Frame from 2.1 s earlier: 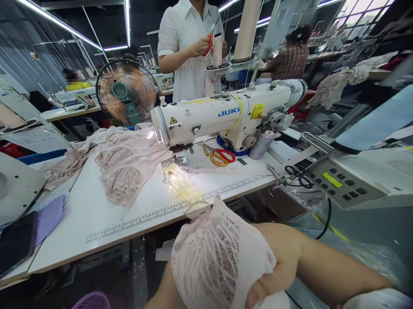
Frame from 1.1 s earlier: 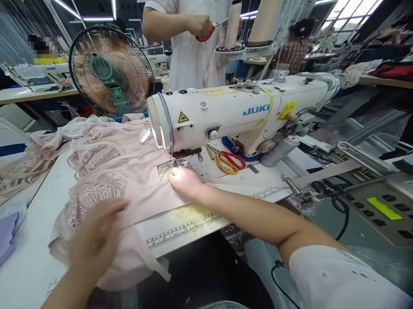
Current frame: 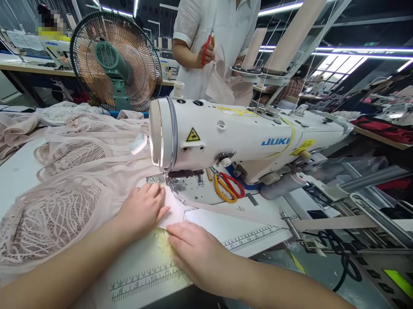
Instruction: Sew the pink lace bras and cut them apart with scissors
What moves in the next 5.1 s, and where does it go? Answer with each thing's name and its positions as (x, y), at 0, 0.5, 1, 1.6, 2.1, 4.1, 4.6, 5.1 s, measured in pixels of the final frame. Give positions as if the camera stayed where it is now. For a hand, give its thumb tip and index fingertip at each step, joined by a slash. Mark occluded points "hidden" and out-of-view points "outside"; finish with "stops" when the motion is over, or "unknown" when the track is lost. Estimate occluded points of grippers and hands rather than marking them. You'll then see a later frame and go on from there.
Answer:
pink lace bra: (81, 210) (82, 208) (89, 204) (90, 201) (85, 200) (91, 259) (107, 247) (107, 249)
left hand: (166, 206)/(162, 193) (167, 199)/(163, 189) (146, 225)/(167, 210) (143, 209)/(160, 206) (142, 204)/(159, 201) (135, 190)/(139, 192) (154, 167)/(152, 166) (157, 208)/(163, 194)
right hand: (176, 258)/(167, 243) (172, 254)/(166, 239) (159, 248)/(160, 222) (164, 246)/(161, 233) (166, 248)/(162, 239) (170, 214)/(165, 215) (140, 245)/(138, 222) (158, 239)/(156, 215)

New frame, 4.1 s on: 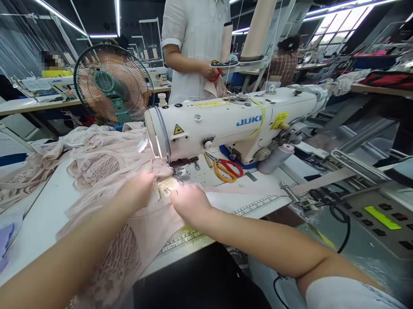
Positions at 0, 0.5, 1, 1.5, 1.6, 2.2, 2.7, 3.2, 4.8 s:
pink lace bra: (126, 236) (135, 229) (136, 230) (139, 224) (139, 223) (139, 218) (138, 215) (122, 205) (113, 201)
left hand: (148, 184)/(152, 186) (160, 165)/(159, 165) (168, 197)/(172, 186) (170, 194)/(171, 187) (170, 194)/(172, 186) (170, 193)/(172, 184) (169, 191)/(172, 182) (172, 202)/(179, 195) (131, 231)/(133, 214)
right hand: (179, 199)/(176, 201) (160, 225)/(155, 209) (173, 219)/(169, 202) (189, 224)/(185, 205) (189, 224)/(185, 204) (185, 223)/(182, 203) (184, 219)/(181, 199) (182, 215)/(180, 195) (188, 218)/(182, 203)

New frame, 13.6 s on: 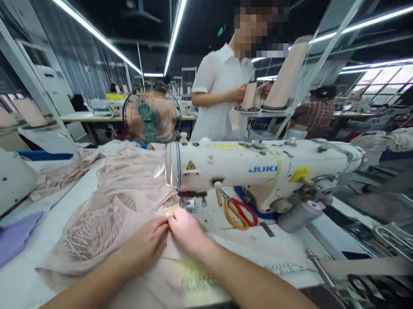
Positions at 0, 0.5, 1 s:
pink lace bra: (113, 232) (121, 224) (125, 217)
left hand: (161, 236)/(171, 225) (171, 230)/(178, 223) (181, 220)/(180, 211)
right hand: (173, 223)/(173, 224) (182, 234)/(179, 230) (190, 244)/(194, 247)

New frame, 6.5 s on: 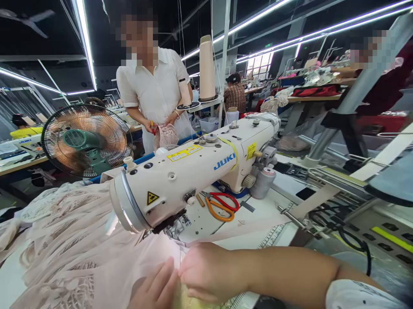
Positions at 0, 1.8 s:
pink lace bra: (110, 275) (104, 296)
left hand: (165, 288)/(177, 271) (162, 296)/(177, 276)

